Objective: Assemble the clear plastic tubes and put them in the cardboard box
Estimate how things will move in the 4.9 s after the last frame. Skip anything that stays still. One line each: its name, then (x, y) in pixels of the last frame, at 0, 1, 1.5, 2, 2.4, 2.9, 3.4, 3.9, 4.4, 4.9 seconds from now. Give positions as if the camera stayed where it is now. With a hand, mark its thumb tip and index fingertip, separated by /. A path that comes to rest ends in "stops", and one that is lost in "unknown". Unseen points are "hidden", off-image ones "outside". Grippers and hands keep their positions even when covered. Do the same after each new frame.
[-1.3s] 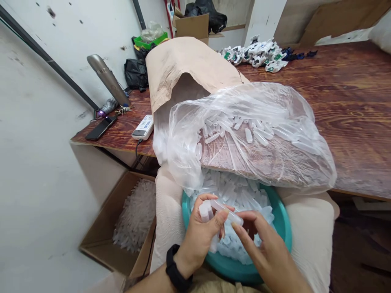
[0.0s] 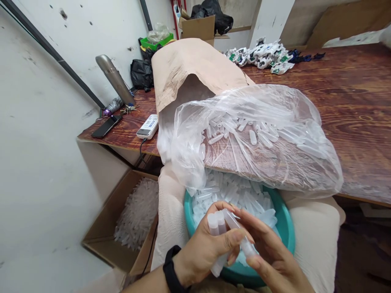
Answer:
bunch of clear plastic tubes: hidden hidden hidden (230, 214) (233, 227) (240, 234) (241, 236) (241, 237) (251, 255) (241, 230)
left hand: (241, 230)/(232, 215) (184, 194)/(189, 185) (250, 236)/(240, 228) (240, 222)/(241, 213) (240, 238)/(234, 224) (241, 242)/(238, 232) (242, 244)/(240, 235) (243, 244)/(239, 236) (248, 260)/(256, 251) (245, 221)/(247, 211)
right hand: (249, 253)/(241, 213) (218, 245)/(202, 231) (214, 244)/(212, 238) (258, 227)/(247, 216) (248, 236)/(239, 223) (250, 243)/(243, 227) (250, 242)/(247, 243) (248, 243)/(248, 250) (267, 249)/(238, 225) (264, 227)/(258, 220)

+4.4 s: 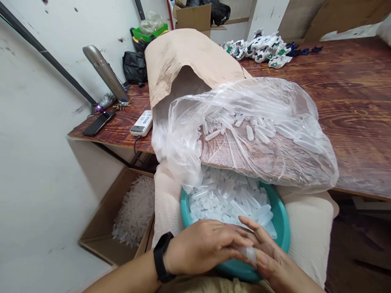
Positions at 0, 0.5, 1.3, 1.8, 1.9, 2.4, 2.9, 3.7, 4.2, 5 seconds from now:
bunch of clear plastic tubes: (247, 253) (237, 228) (228, 202) (219, 201) (219, 201) (225, 211) (225, 217) (226, 218) (224, 218) (233, 203)
left hand: (244, 258)/(252, 248) (241, 218)/(243, 208) (226, 207)/(228, 199) (230, 199)/(222, 192) (227, 197)/(220, 191) (228, 206)/(224, 202) (232, 212)/(228, 209) (235, 216)/(230, 211) (227, 208)/(225, 206) (215, 203)/(223, 204)
right hand: (263, 246)/(235, 222) (260, 223)/(255, 216) (239, 225)/(230, 223) (245, 216)/(239, 207) (247, 216)/(240, 205) (244, 224)/(245, 214) (246, 219)/(238, 219) (241, 228)/(231, 224) (241, 232)/(239, 228) (230, 235)/(215, 236)

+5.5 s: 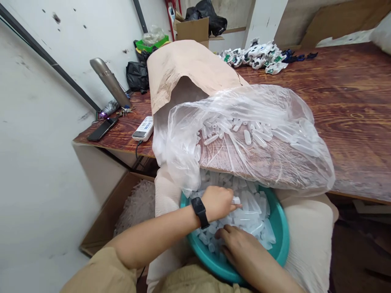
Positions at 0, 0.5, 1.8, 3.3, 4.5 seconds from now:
bunch of clear plastic tubes: (235, 200) (232, 203) (236, 246) (244, 214) (206, 206)
left hand: (240, 206)/(227, 200) (236, 212)/(230, 206) (234, 253)/(236, 240) (246, 225)/(240, 216) (219, 204)/(209, 196)
right hand: (228, 243)/(219, 241) (251, 225)/(244, 212) (248, 251)/(241, 241) unknown

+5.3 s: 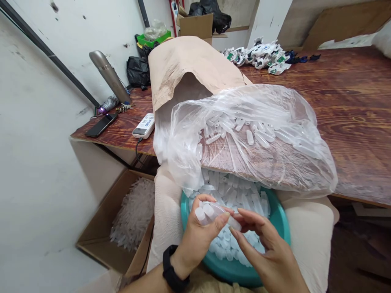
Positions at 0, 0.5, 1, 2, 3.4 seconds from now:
bunch of clear plastic tubes: (214, 214) (214, 215) (216, 219) (216, 218) (221, 223)
left hand: (227, 213)/(213, 203) (225, 212)/(212, 203) (231, 217)/(216, 209) (232, 220)/(220, 209) (226, 232)/(223, 219)
right hand: (236, 229)/(237, 211) (237, 229)/(235, 218) (238, 227)/(234, 218) (237, 230)/(231, 243) (237, 228)/(228, 217)

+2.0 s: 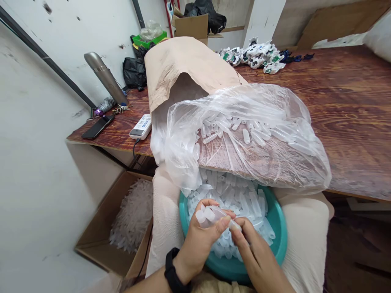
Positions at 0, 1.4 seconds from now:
left hand: (228, 218)/(217, 208) (223, 230)/(220, 218)
right hand: (234, 228)/(229, 241) (234, 226)/(225, 215)

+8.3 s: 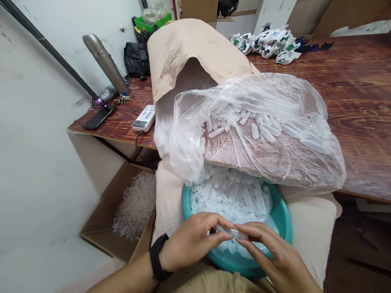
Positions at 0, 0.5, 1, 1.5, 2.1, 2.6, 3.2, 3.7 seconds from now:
bunch of clear plastic tubes: (230, 232) (232, 235) (236, 242) (234, 247) (226, 224) (220, 209) (230, 227) (232, 231)
left hand: (231, 238)/(233, 230) (232, 242)/(234, 234) (235, 248)/(238, 239) (233, 257)/(238, 234) (203, 191)/(210, 194) (220, 214)/(222, 208) (229, 231)/(232, 223) (231, 237)/(231, 228)
right hand: (241, 240)/(234, 227) (245, 243)/(237, 239) (245, 249)/(243, 246) (245, 258)/(238, 246) (230, 218)/(222, 212) (240, 217)/(232, 208) (245, 230)/(236, 219) (243, 239)/(240, 235)

